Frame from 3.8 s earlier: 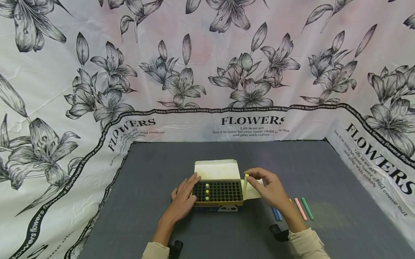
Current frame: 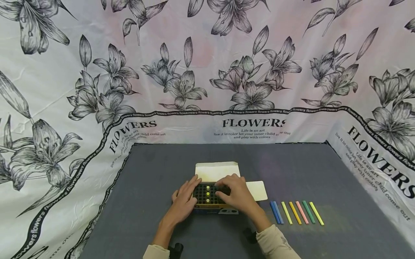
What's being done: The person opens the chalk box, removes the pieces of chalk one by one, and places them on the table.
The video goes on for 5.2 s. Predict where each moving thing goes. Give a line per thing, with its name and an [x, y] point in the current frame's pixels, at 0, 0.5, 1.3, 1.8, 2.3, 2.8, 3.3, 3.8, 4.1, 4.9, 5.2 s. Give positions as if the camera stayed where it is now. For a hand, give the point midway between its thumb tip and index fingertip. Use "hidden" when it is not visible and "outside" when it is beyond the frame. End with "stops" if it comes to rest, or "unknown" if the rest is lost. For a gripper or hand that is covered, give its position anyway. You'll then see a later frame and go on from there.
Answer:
bright yellow chalk stick: [208, 194] [208, 194] [208, 194] [209, 192] [215, 187] [235, 184] [253, 185] [284, 188] [303, 191] [326, 209] [325, 213]
right hand: [219, 189] [212, 195] [212, 193] [212, 188] [220, 183] [240, 180] [258, 180] [290, 184] [309, 186] [323, 198] [320, 202]

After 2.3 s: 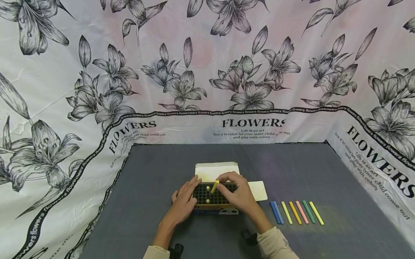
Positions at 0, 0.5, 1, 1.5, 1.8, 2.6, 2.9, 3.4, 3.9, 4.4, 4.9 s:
bright yellow chalk stick: [215, 187] [234, 184] [253, 185] [284, 187] [303, 191] [326, 208] [324, 213] stops
right hand: [220, 183] [240, 180] [258, 180] [290, 184] [309, 186] [323, 197] [320, 201] [319, 201] [318, 191] [287, 180] [236, 186]

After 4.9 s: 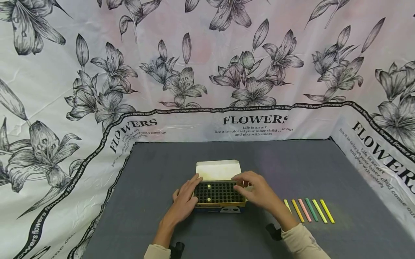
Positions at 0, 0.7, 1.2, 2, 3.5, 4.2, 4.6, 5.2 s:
greenish yellow chalk stick: [209, 199] [209, 199] [209, 200] [209, 198] [284, 181] [331, 202] [335, 209] [333, 209]
right hand: [236, 184] [212, 196] [210, 198] [212, 193] [288, 172] [327, 189] [329, 195] unknown

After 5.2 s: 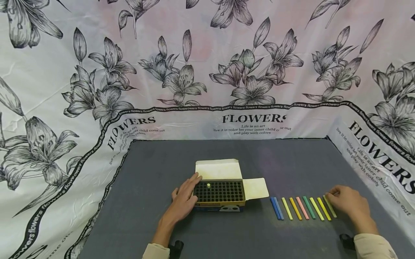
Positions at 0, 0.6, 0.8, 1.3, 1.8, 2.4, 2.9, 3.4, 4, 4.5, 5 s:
pale cream chalk stick: [208, 186] [208, 186] [208, 186] [208, 186] [208, 186] [209, 185] [209, 184] [209, 182] [226, 180] [255, 180] [292, 185]

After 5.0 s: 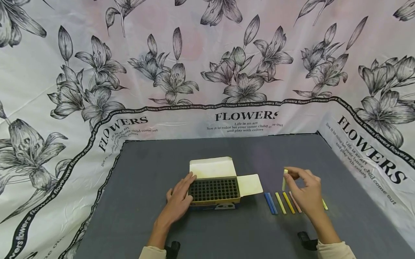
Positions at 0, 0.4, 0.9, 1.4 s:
pale cream chalk stick: [285, 181] [321, 183] [329, 195] [328, 198]
right hand: [287, 173] [321, 174] [327, 183] [324, 186]

